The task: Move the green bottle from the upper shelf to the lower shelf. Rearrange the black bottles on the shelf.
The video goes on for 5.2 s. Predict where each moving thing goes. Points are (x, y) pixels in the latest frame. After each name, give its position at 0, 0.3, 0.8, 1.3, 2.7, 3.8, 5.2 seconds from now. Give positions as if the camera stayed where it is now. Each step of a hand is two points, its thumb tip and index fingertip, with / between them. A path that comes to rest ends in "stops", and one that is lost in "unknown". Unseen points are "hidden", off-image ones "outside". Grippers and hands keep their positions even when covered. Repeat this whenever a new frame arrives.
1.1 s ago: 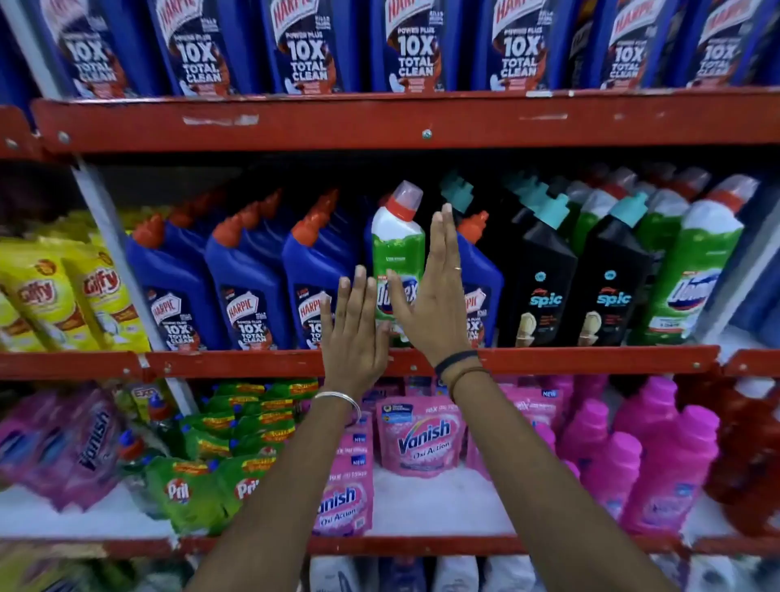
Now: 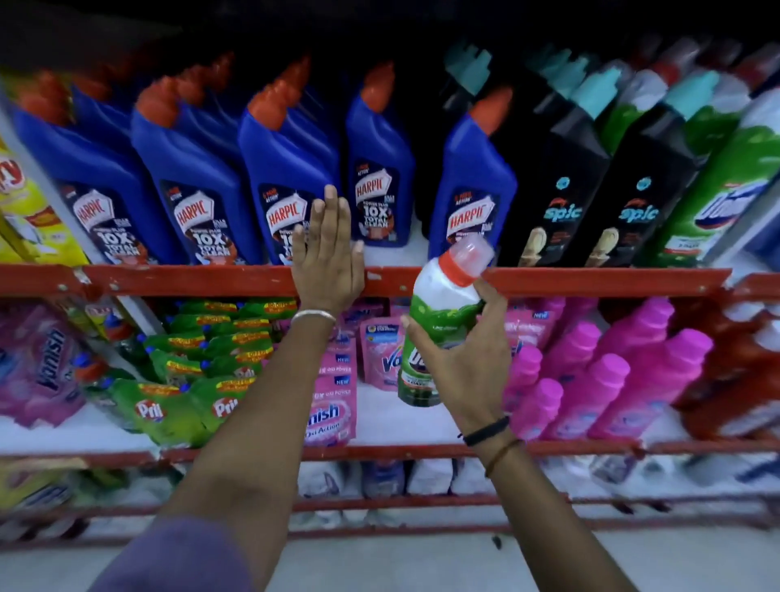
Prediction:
green Domex bottle: (440, 323) (422, 371) (417, 383) (422, 388) stops
blue Harpic bottle: (472, 189) (472, 189) (472, 189) (461, 181) (391, 189) stops
black Spic bottle with teal cap: (640, 183) (640, 183) (640, 183) (640, 183) (637, 180) (529, 156) (478, 180)
right hand: (404, 319)/(469, 281) (400, 368)/(439, 336) (390, 386)/(441, 352) (432, 166)/(506, 125) (640, 104)/(718, 94) (498, 94)/(566, 74) (462, 226)/(502, 213)

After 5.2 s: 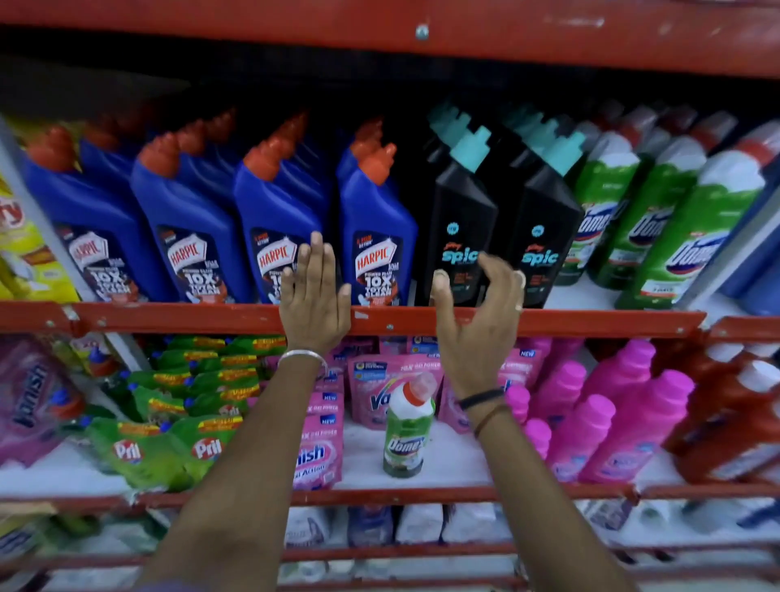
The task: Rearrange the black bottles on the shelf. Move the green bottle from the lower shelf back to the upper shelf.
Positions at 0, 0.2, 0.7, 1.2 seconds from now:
green Domex bottle: (408, 428) (408, 428) (412, 415) (570, 301)
right hand: (444, 272)/(481, 259) (395, 397)/(451, 380) (382, 435)/(420, 414) (518, 300)/(586, 280)

